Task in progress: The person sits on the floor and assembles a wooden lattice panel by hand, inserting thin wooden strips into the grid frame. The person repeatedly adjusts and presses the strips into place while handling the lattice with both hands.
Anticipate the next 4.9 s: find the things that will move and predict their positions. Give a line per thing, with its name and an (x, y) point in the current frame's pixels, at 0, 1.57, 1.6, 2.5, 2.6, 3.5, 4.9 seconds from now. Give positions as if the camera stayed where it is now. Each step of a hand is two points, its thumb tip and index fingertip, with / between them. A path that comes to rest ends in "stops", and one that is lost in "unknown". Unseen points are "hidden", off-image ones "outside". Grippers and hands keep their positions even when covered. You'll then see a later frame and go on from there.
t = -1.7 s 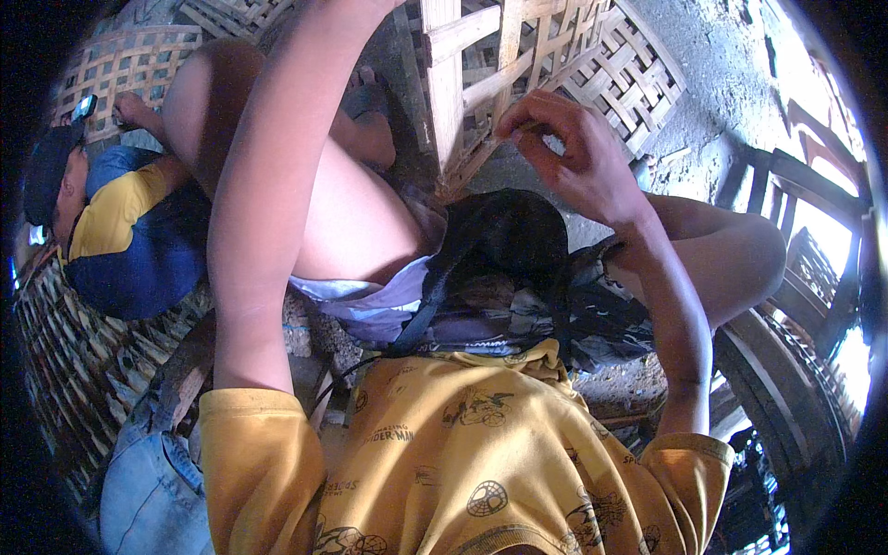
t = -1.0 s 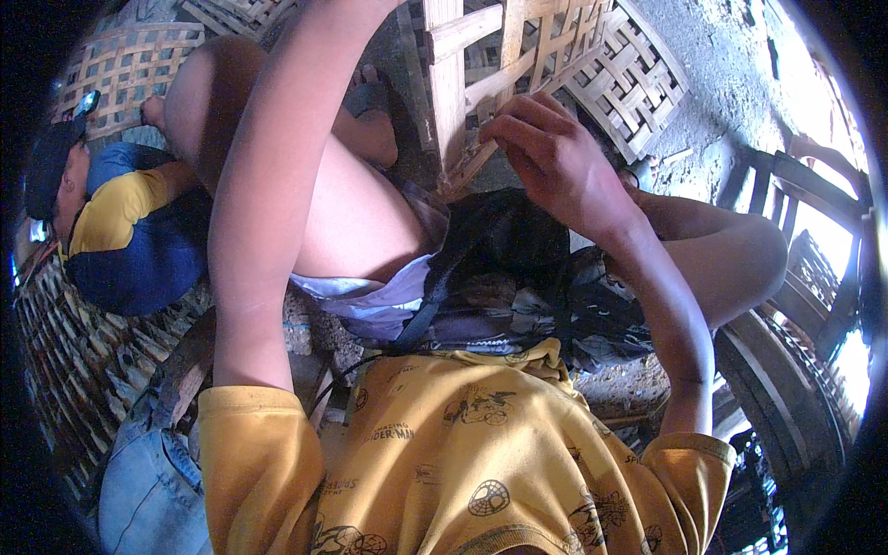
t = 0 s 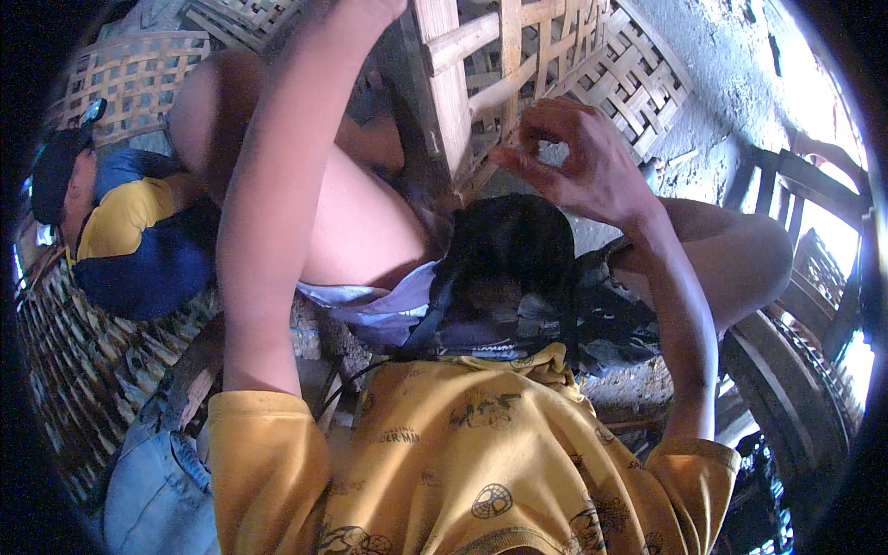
right hand: (511, 156)/(528, 138) (540, 154)/(563, 138) (541, 158)/(563, 143) (538, 181)/(568, 179) (548, 170)/(569, 172) (550, 122)/(544, 112) (540, 120)/(532, 114)

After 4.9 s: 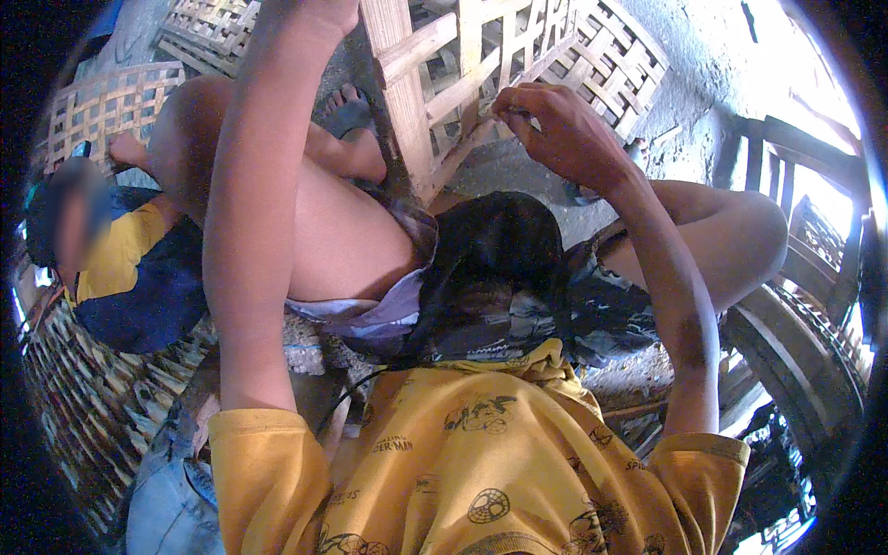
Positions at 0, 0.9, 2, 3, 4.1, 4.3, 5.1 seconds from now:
woven wooden lattice panel: (466, 72) (468, 54) (467, 49) stops
right hand: (512, 114)/(503, 110) (532, 91)/(527, 87) (500, 116)/(490, 113) (511, 111)/(517, 113) (511, 115)/(512, 108) (515, 112)/(518, 108) (507, 113)/(500, 104)

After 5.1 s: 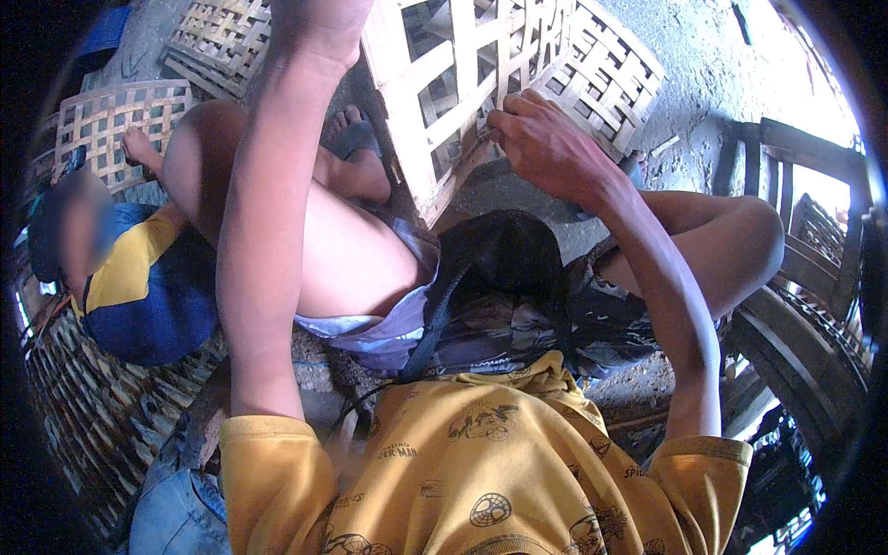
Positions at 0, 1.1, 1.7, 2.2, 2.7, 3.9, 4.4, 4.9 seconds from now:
right hand: (507, 134)/(500, 124) (532, 93)/(533, 89) (516, 131)/(511, 126) (496, 135)/(489, 130) (491, 137)/(480, 128) (511, 132)/(502, 123) (551, 114)/(545, 105) (509, 133)/(508, 127)

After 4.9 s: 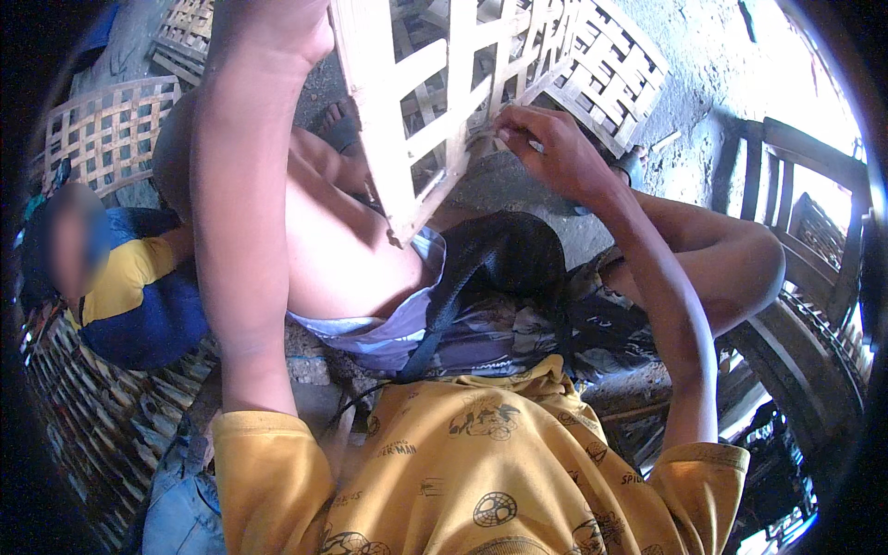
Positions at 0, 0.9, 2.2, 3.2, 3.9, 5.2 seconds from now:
woven wooden lattice panel: (455, 78) (476, 66) (499, 57) (487, 53) (510, 50) (491, 48)
right hand: (508, 131)/(507, 125) (488, 123)/(500, 125) (520, 109)/(508, 90) (508, 104)/(521, 103) (503, 102)/(511, 111) (518, 107)/(507, 96)

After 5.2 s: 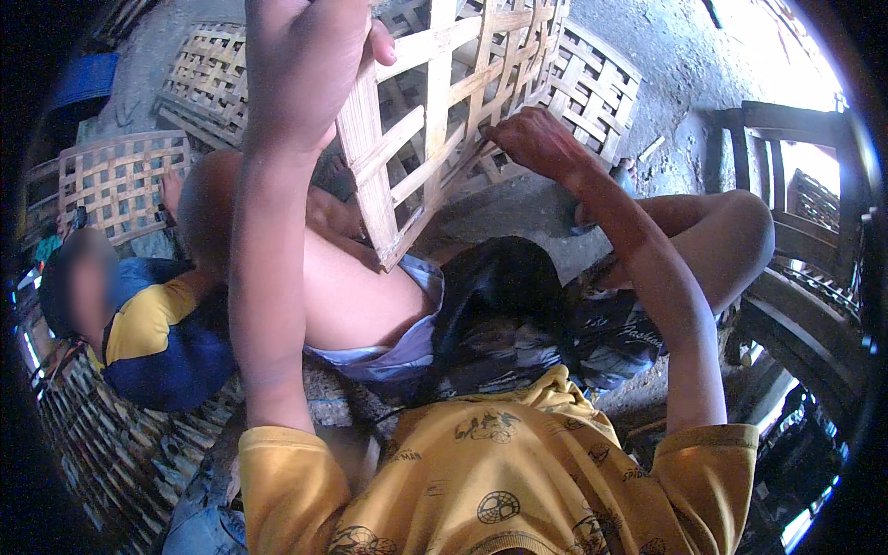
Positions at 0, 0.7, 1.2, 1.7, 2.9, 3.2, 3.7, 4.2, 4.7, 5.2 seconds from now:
woven wooden lattice panel: (447, 94) (435, 102) (435, 100) (438, 100) (440, 107) (435, 104) (428, 102) (437, 102) (433, 100) (437, 75)
right hand: (501, 140)/(490, 132) (513, 151)/(518, 147) (512, 148)/(514, 148) (498, 147)/(502, 142) (504, 149)/(492, 137) (507, 142)/(503, 141) (499, 142)/(491, 130) (497, 146)/(485, 132) (536, 145)/(550, 143) (537, 110)/(546, 113)

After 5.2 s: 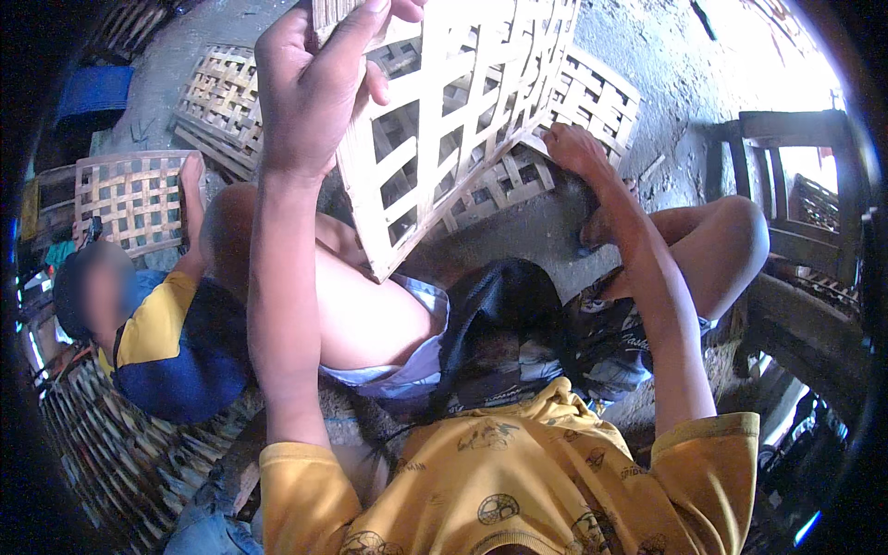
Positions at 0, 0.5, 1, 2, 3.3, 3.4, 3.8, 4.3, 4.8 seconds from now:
woven wooden lattice panel: (447, 108) (421, 21) (524, 130) (553, 130) (538, 137) stops
left hand: (370, 6)/outside (324, 21)/(349, 24) (556, 271)/(606, 213) (460, 198)/(455, 213) (457, 146)/(449, 155) (463, 148)/(454, 160) (460, 148)/(452, 161) (457, 148)/(453, 167) (456, 147)/(450, 169)
right hand: (543, 135)/(552, 138) (587, 111)/(597, 118) (604, 102)/(611, 125) (632, 86)/(634, 108) (492, 155)/(490, 150) (496, 155)/(491, 152) (492, 159)/(489, 154) (487, 174)/(481, 166) (497, 159)/(490, 151)

